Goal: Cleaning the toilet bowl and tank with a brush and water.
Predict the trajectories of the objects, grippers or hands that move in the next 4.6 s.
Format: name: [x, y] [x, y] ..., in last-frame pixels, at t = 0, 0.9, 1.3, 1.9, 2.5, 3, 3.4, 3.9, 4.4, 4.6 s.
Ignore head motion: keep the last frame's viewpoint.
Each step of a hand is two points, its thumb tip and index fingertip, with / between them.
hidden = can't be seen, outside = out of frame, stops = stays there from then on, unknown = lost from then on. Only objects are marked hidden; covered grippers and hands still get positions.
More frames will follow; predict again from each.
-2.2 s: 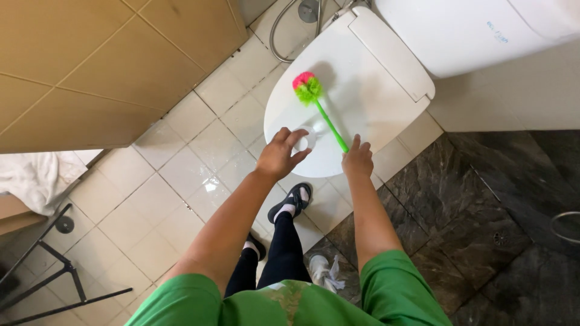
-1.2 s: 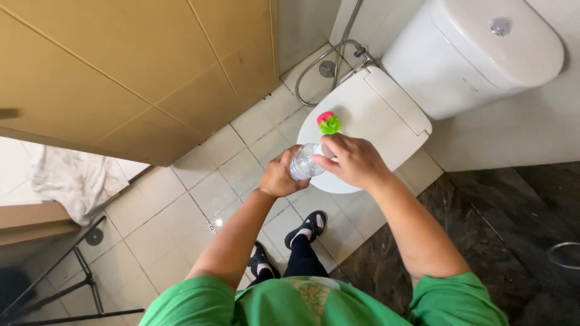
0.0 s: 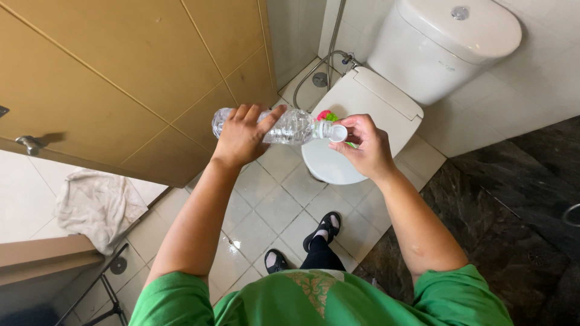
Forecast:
clear plastic bottle: [275, 126] [275, 116] [277, 115] [288, 127] [286, 148] [285, 144] [318, 179] outside outside outside
white bottle cap: [338, 133] [339, 128] [341, 127] [353, 125] [331, 127] [312, 127] [351, 191] outside hidden hidden
left hand: [268, 139]/[284, 106] [263, 126]/[291, 97] [266, 120]/[294, 96] [281, 145]/[290, 109] [282, 165]/[282, 132] [282, 168]/[281, 131] [305, 191]/[329, 168] outside outside [373, 323]/[390, 321]
right hand: [332, 143]/[343, 123] [334, 137]/[345, 118] [335, 138]/[348, 119] [348, 135]/[357, 117] [388, 92]/[385, 86] [318, 132]/[310, 120] [353, 184]/[357, 185] outside outside outside

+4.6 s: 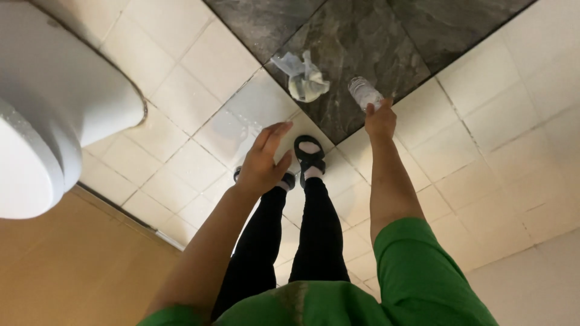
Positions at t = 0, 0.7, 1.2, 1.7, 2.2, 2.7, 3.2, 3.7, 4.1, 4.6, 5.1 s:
left hand: [290, 153]/[289, 123] [63, 263]/[38, 251] [37, 299]/[21, 298] [26, 279]/[34, 270] [5, 305]/[17, 293] outside outside outside outside outside outside
right hand: [368, 104]/[382, 101] [56, 149]/[31, 132] [4, 117]/outside outside outside outside outside [12, 21]/outside outside outside outside

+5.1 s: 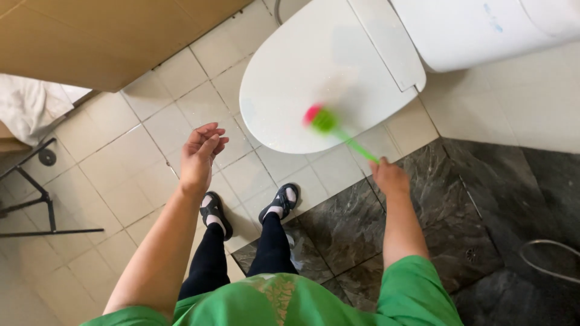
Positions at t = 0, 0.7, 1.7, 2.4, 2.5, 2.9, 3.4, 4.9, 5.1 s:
green and pink toilet brush: [339, 132] [368, 10] [337, 142] [386, 157] [399, 173] [427, 180] [437, 175] [304, 47] [317, 54]
white toilet lid and seat: [326, 75] [326, 75] [326, 75] [326, 77] [325, 78] [334, 51] [450, 22] outside outside
left hand: [213, 136]/[214, 126] [184, 156]/[184, 145] [216, 114]/[222, 109] [248, 107]/[252, 115] [248, 110]/[253, 120] [298, 59]/[314, 76] outside [152, 68]/[158, 64] [140, 81]/[145, 75]
right hand: [371, 159]/[382, 164] [348, 70]/[357, 79] [368, 173]/[371, 178] [355, 196]/[353, 201] [359, 209]/[349, 213] [370, 222]/[364, 218] [404, 228]/[405, 226] [328, 90]/[335, 77] [324, 109]/[327, 94]

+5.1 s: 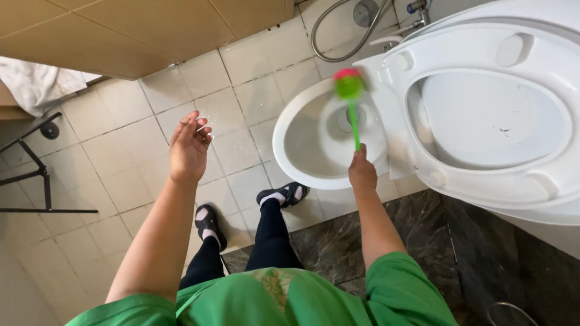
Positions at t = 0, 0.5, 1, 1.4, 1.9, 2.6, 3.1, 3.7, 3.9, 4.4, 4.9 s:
green and pink toilet brush: [352, 107] [329, 107] [294, 148] [284, 177] [281, 194] [296, 192] [352, 181] [317, 170] [342, 133] [343, 156] [300, 139]
left hand: [190, 122]/[195, 114] [193, 113]/[199, 108] [186, 75]/[200, 77] [195, 66]/[218, 79] [189, 93]/[214, 106] [188, 69]/[211, 78] [174, 114]/[197, 113] [144, 172]/[167, 166] [139, 175]/[163, 167] [123, 154]/[149, 147] [136, 58]/[161, 68]
right hand: [347, 159]/[352, 145] [341, 157]/[345, 145] [295, 194]/[303, 191] [266, 219]/[272, 221] [269, 235]/[273, 241] [303, 239]/[306, 245] [354, 216]/[363, 208] [331, 179]/[332, 179] [338, 166]/[339, 165] [329, 183]/[337, 176] [296, 177]/[302, 168]

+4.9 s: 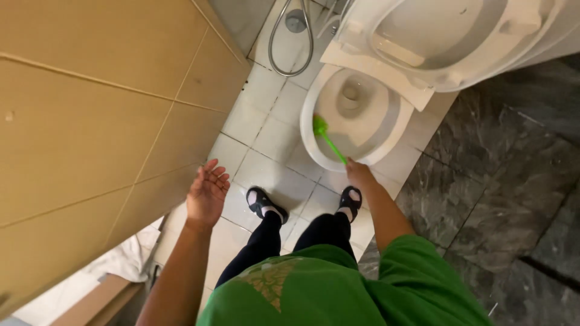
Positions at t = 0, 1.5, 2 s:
green and pink toilet brush: [327, 139] [343, 96] [338, 100]
left hand: [199, 171]/[215, 165] outside outside
right hand: [349, 167]/[347, 157] [340, 125]/[342, 124] [337, 129]/[338, 130]

